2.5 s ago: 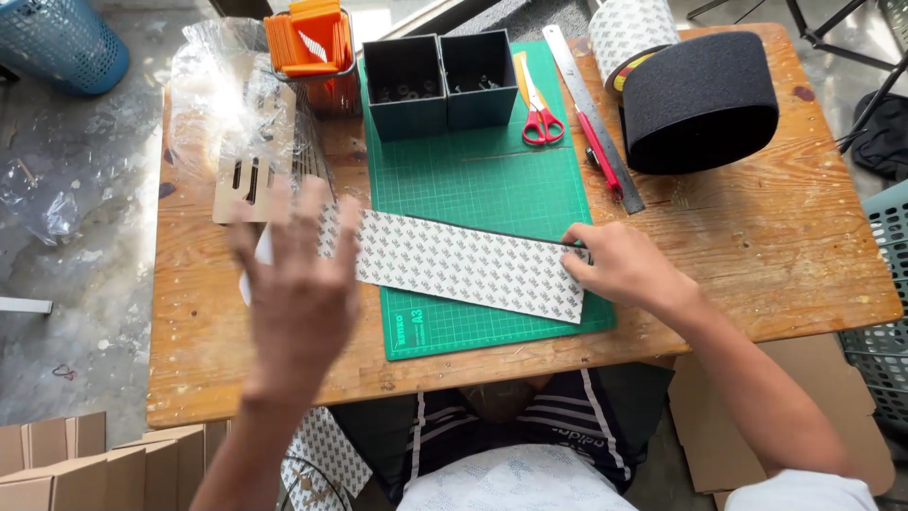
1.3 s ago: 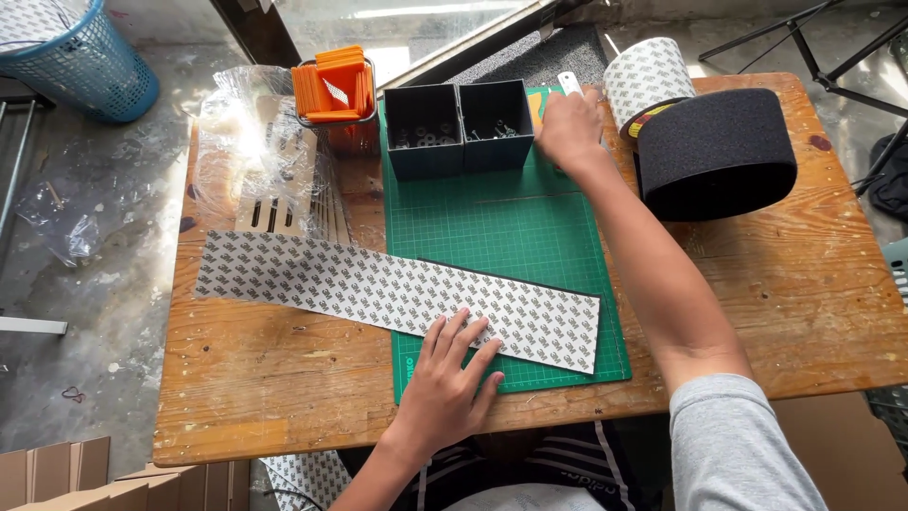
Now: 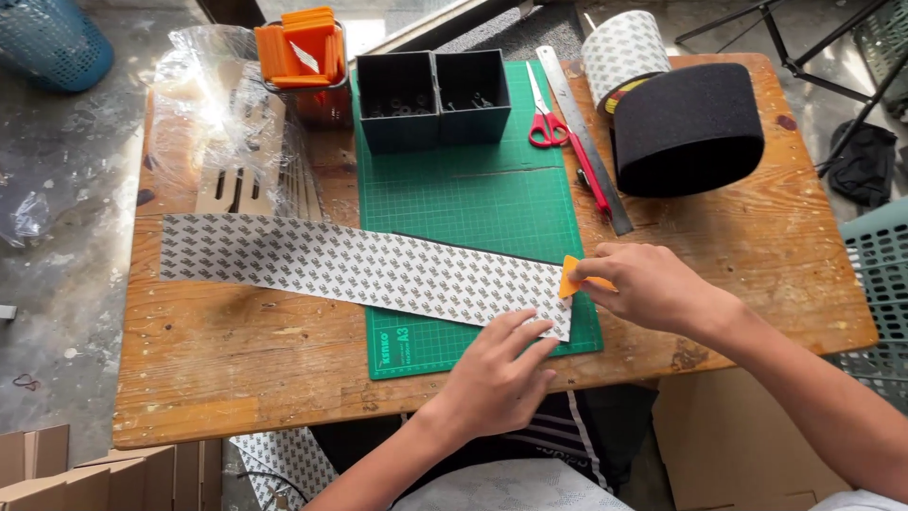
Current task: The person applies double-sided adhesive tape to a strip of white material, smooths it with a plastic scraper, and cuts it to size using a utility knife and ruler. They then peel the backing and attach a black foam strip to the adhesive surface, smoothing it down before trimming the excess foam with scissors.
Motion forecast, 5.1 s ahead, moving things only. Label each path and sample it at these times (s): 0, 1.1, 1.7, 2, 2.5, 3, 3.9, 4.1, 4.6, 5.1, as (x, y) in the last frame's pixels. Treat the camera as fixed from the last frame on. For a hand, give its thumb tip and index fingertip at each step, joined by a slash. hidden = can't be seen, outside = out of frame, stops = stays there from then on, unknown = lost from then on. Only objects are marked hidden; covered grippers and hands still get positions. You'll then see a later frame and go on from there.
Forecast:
patterned tape strip with black foam: (369, 270) (361, 282) (361, 284) (358, 286) (355, 285) (358, 287) (362, 288) (364, 287) (360, 288) (343, 281)
orange plastic scraper: (585, 280) (536, 276) (466, 268) (424, 264) (368, 255) (472, 269) (527, 307) (501, 304) (412, 299) (335, 287)
left hand: (553, 370)/(556, 341) (582, 362)/(567, 324) (580, 360)/(560, 314) (579, 363)/(560, 314) (580, 363)/(562, 330) (579, 366)/(562, 318) (595, 387)/(561, 342) (591, 389)/(564, 341) (586, 399)/(565, 344) (581, 399)/(561, 346)
right hand: (581, 289)/(575, 284) (538, 290)/(539, 292) (472, 288)/(469, 285) (429, 279)/(431, 278) (374, 267)/(383, 269) (478, 287)/(470, 276) (534, 324)/(539, 327) (508, 323)/(511, 324) (430, 313)/(427, 313) (360, 295)/(370, 304)

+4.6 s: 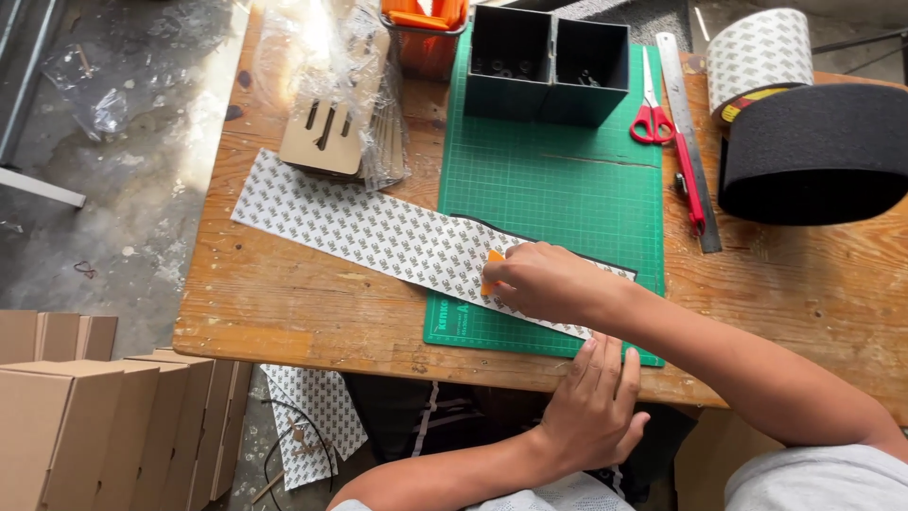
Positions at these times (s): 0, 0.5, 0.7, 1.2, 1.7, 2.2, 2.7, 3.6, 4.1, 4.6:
patterned tape strip with black foam: (431, 250) (416, 239) (408, 238) (441, 240) (445, 241) (444, 239) (437, 234) (432, 237) (467, 249) (463, 252)
orange plastic scraper: (494, 273) (422, 243) (427, 242) (641, 317) (632, 331) (598, 319) (547, 302) (459, 255) (645, 302) (610, 288)
left hand: (646, 413)/(635, 352) (641, 412)/(632, 354) (642, 412)/(635, 353) (678, 433)/(680, 364) (675, 452)/(676, 387) (662, 446)/(659, 376) (655, 417)/(632, 364) (650, 410)/(641, 349) (661, 402)/(663, 349) (666, 413)/(678, 362)
right hand: (500, 290)/(494, 289) (433, 257)/(440, 268) (420, 261)/(420, 260) (640, 335)/(634, 326) (634, 351)/(637, 351) (603, 335)/(606, 338) (558, 317)/(556, 320) (455, 265)/(454, 263) (636, 316)/(635, 309) (620, 304)/(621, 309)

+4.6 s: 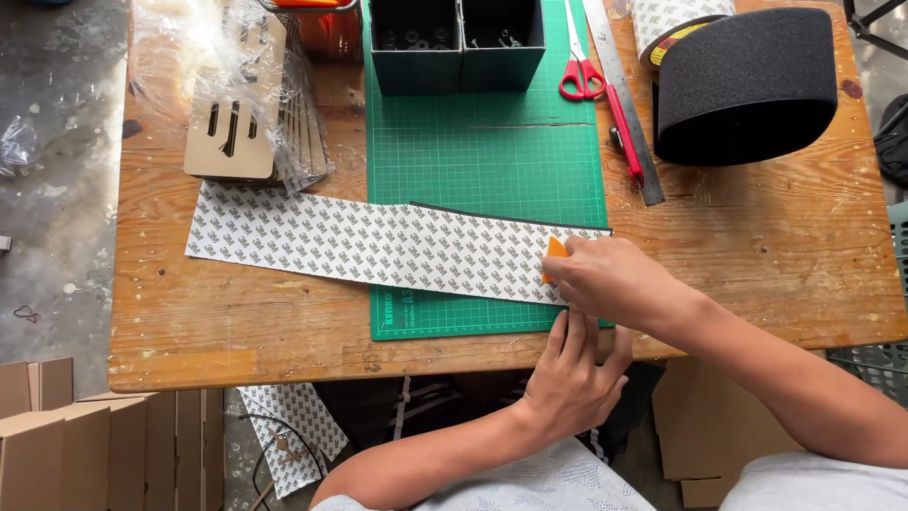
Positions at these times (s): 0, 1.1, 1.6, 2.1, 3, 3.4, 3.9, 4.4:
patterned tape strip with black foam: (400, 246) (385, 259) (535, 287) (615, 308) (613, 300) (604, 297) (609, 300) (612, 303)
orange plastic scraper: (555, 260) (576, 201) (605, 273) (600, 271) (510, 224) (440, 199) (621, 262) (548, 228)
left hand: (620, 377)/(624, 326) (473, 297)/(460, 256) (574, 321)/(528, 244) (651, 375)/(603, 314) (606, 374)/(596, 302) (604, 367)/(592, 304) (611, 370)/(594, 289) (611, 373)/(592, 285)
right hand: (565, 275)/(568, 280) (555, 216)/(544, 191) (587, 287)/(579, 253) (588, 283)/(591, 277) (516, 234)/(524, 242) (452, 201)/(452, 204) (609, 275)/(617, 270) (539, 244)/(550, 246)

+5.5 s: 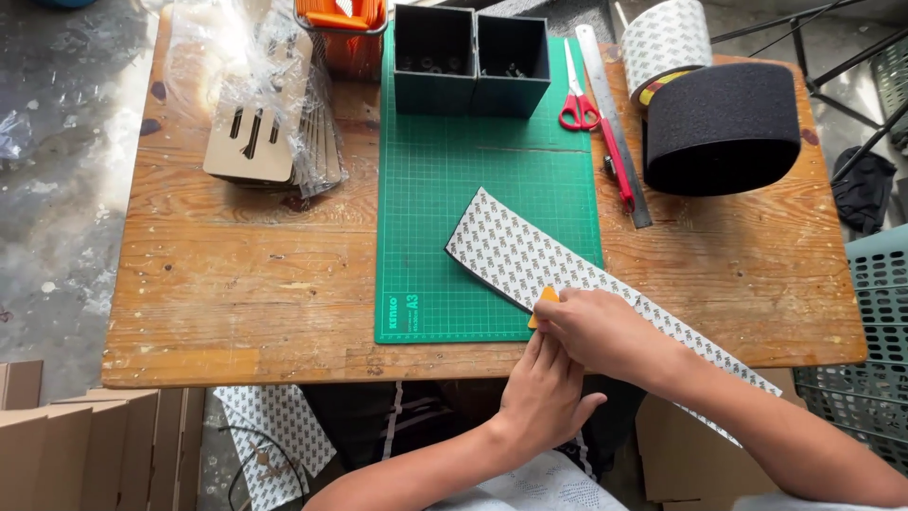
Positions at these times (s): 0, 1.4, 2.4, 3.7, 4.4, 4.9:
patterned tape strip with black foam: (607, 307) (586, 312) (590, 308) (583, 302) (573, 290) (555, 288)
orange plastic scraper: (545, 307) (504, 257) (552, 249) (623, 302) (561, 243) (465, 157)
left hand: (603, 397)/(579, 336) (599, 386)/(587, 323) (573, 332)/(565, 279) (597, 342)/(596, 305) (588, 336)/(587, 296) (566, 323)/(563, 289)
right hand: (552, 325)/(548, 326) (501, 267)/(509, 272) (555, 255)/(552, 255) (619, 319)/(625, 315) (555, 256)/(564, 255) (457, 163)/(460, 162)

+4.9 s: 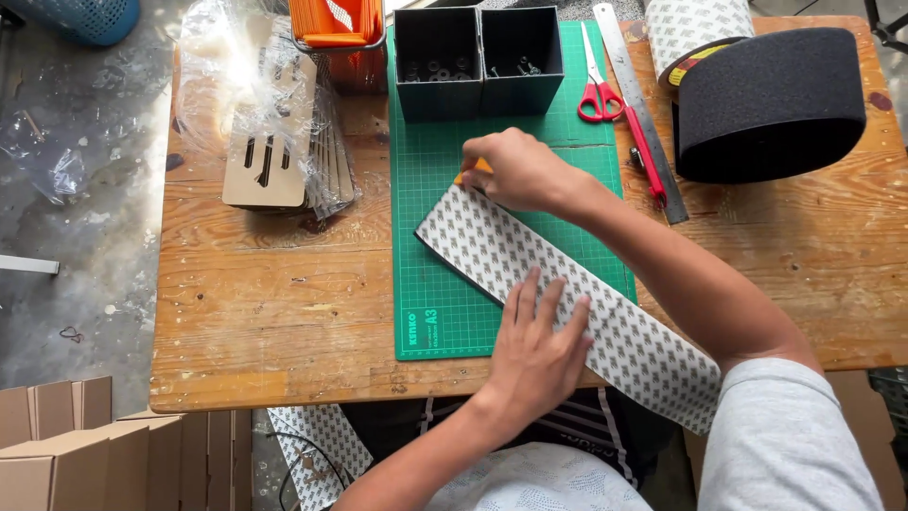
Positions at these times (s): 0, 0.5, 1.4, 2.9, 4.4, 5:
patterned tape strip with black foam: (579, 301) (587, 300) (571, 290) (558, 295) (607, 300) (613, 300)
orange plastic scraper: (477, 169) (618, 275) (467, 180) (414, 235) (608, 258) (549, 246)
left hand: (592, 338)/(587, 302) (630, 378)/(615, 312) (634, 385)/(614, 316) (653, 405)/(620, 328) (566, 354)/(575, 324) (569, 361)/(575, 324)
right hand: (468, 176)/(472, 174) (600, 284)/(609, 278) (470, 183)/(476, 183) (421, 234)/(430, 237) (603, 275)/(603, 276) (561, 261)/(558, 260)

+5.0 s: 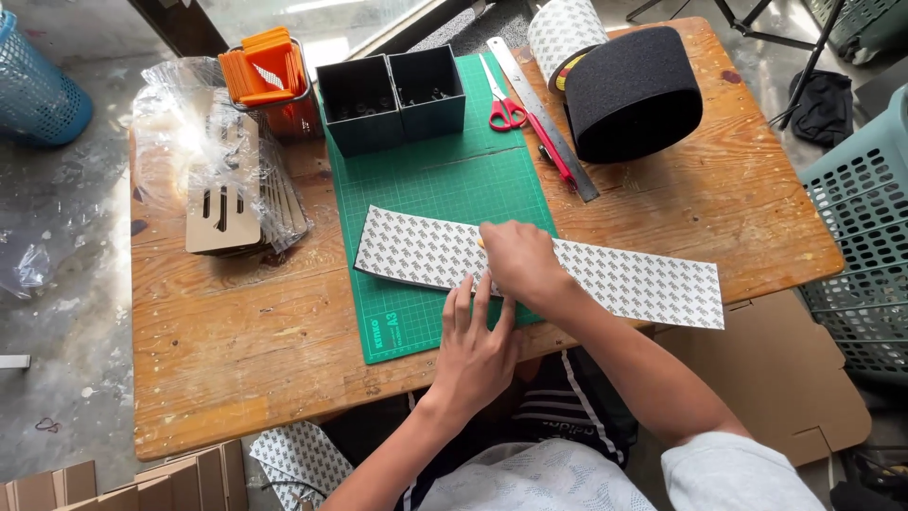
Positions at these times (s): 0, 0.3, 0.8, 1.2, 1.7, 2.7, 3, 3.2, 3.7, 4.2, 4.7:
patterned tape strip with black foam: (539, 271) (547, 278) (548, 291) (531, 289) (528, 278) (525, 197) (508, 236) (484, 235) (483, 249) (479, 232) (477, 230)
orange plastic scraper: (482, 240) (463, 190) stops
red-handled scissors: (501, 101) (501, 101) (501, 101) (493, 96) (575, 130) (531, 102) (522, 133) (597, 167) (547, 241) (557, 253) (519, 293)
left hand: (516, 333)/(511, 297) (518, 337)/(519, 304) (506, 337)/(519, 296) (508, 310)/(510, 292) (501, 252)/(495, 253) (549, 300)/(530, 309) (500, 248)/(494, 305) (485, 251)/(480, 302) (491, 269)/(490, 298) (480, 249)/(484, 290) (481, 250)/(484, 299)
right hand: (498, 252)/(496, 253) (460, 206)/(458, 198) (505, 114)/(506, 116) (502, 116)/(509, 105) (561, 196)/(572, 155) (511, 163)/(537, 130) (515, 178)/(538, 145) (577, 226)/(582, 186) (540, 291)/(576, 267) (547, 312)/(580, 292) (522, 342)/(535, 324)

